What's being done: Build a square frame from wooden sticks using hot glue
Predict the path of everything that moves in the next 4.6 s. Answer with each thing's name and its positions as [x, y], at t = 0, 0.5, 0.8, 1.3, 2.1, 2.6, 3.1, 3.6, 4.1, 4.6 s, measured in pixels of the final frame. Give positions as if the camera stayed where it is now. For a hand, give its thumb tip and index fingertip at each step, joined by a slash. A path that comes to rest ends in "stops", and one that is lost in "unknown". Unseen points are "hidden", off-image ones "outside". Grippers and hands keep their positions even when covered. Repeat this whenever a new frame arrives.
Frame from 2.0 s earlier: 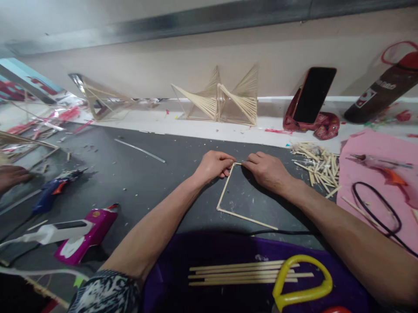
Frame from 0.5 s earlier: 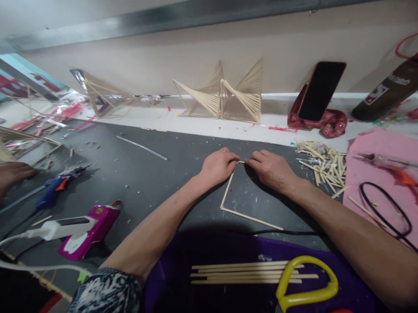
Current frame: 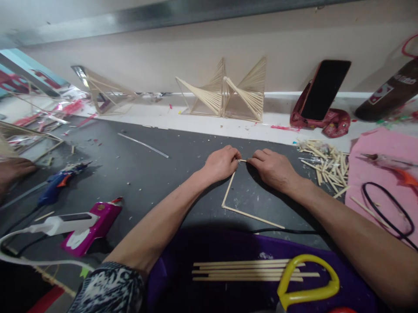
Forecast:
left hand: [236, 160]/[239, 160] [231, 158]/[232, 160] [239, 160]/[244, 158] [236, 160]/[238, 160] [234, 158]/[232, 162] [229, 158]/[234, 154] [230, 155]/[231, 151] stops
right hand: [256, 165]/[249, 163] [257, 164]/[249, 163] [257, 165]/[249, 162] [256, 165]/[249, 163] [257, 164]/[249, 162] [259, 162]/[250, 159] [248, 159]/[242, 158] [240, 160]/[239, 160] [241, 159]/[242, 163] [243, 162]/[242, 160]

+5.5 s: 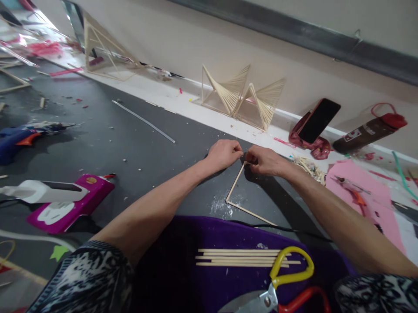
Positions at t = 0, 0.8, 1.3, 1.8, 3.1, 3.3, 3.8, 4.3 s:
left hand: [240, 153]/[241, 155] [243, 161]/[248, 160] [242, 161]/[245, 160] [240, 159]/[246, 158] [239, 153]/[241, 153] [239, 153]/[244, 151] [257, 160]/[261, 154] [256, 157]/[254, 158]
right hand: [253, 166]/[248, 163] [257, 165]/[256, 166] [258, 165]/[256, 166] [258, 165]/[255, 166] [257, 166]/[255, 167] [257, 165]/[256, 167] [259, 162]/[256, 162] [286, 150]/[286, 152]

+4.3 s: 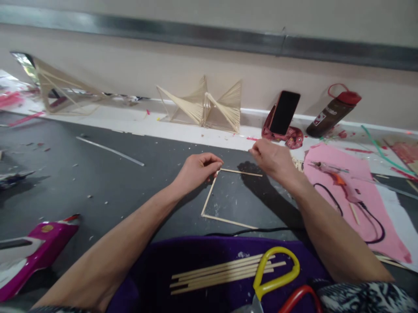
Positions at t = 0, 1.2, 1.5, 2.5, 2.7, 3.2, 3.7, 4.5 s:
left hand: [222, 164]/[222, 165] [217, 180]/[213, 180] [216, 169]/[218, 168] [217, 172]/[220, 171] [218, 172]/[221, 170] [218, 172]/[220, 170] [218, 171]/[220, 170] [213, 171]/[216, 173]
right hand: [254, 149]/[256, 151] [236, 172]/[236, 173] stops

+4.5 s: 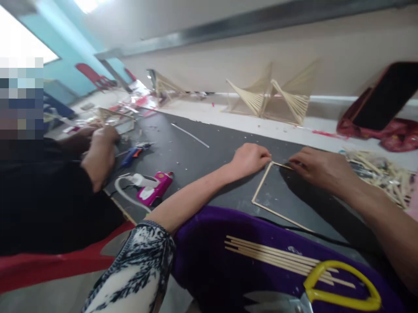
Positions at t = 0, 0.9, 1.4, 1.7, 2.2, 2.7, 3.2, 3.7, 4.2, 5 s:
left hand: [269, 158]/[270, 160] [253, 164]/[254, 163] [254, 192]/[255, 192] [264, 195]/[265, 195] [250, 193]/[253, 192] [255, 200]/[252, 201] [255, 200]/[251, 201] [255, 202]/[249, 197] [256, 202]/[252, 199] [258, 201]/[253, 202]
right hand: [293, 163]/[291, 162] [318, 205]/[310, 202] [320, 225]/[314, 215] [336, 243]/[336, 242] [309, 227]/[308, 223] [307, 225]/[308, 225] [307, 227]/[306, 225] [292, 165]/[288, 165] [275, 160]/[271, 158] [275, 157]/[274, 159]

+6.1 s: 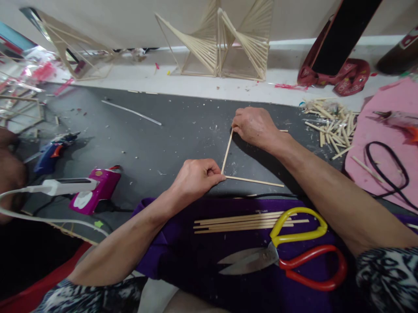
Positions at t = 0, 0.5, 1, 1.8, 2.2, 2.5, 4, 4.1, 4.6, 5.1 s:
three-sided wooden stick frame: [227, 152] [227, 152] [228, 151] [228, 151] [228, 150] [230, 148] [230, 145] stops
left hand: [224, 176]/[218, 178] [222, 176]/[218, 179] [221, 177]/[218, 180] [222, 177]/[218, 179] [219, 177]/[218, 178] [217, 172]/[217, 173] [221, 173]/[225, 172] [221, 173]/[226, 170] [227, 172]/[220, 174] [236, 192]/[225, 195]
right hand: [236, 126]/[236, 129] [240, 117]/[236, 118] [236, 128]/[234, 128] [235, 127]/[236, 131] [256, 126]/[253, 124] [263, 129]/[261, 130] [265, 180]/[262, 175] [269, 181]/[265, 175] [258, 235]/[257, 230] [370, 233]/[344, 223]

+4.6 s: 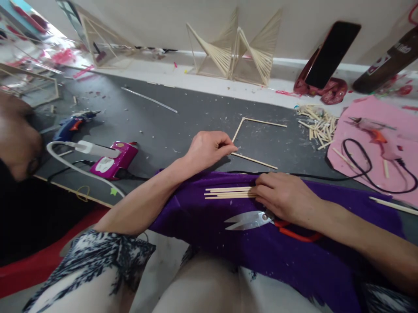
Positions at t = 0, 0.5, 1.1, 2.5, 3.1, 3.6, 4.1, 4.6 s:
bunch of long wooden sticks: [242, 192] [242, 192] [258, 189] [260, 191] [263, 196] [262, 194] [255, 197] [257, 195]
single long wooden stick: hidden hidden hidden hidden [269, 187] [255, 167] [250, 159] [252, 162]
left hand: [237, 146]/[230, 150] [245, 160]/[234, 165] [243, 193]/[241, 189] [262, 199]/[260, 201] [271, 201]/[268, 205] [254, 178]/[251, 180] [248, 166]/[250, 173] [250, 171]/[249, 175]
right hand: [259, 196]/[257, 197] [337, 175]/[322, 175] [287, 205]/[277, 190] [288, 195]/[282, 189] [288, 196]/[277, 191] [301, 195]/[290, 191] [291, 198]/[283, 196] [289, 198]/[281, 195]

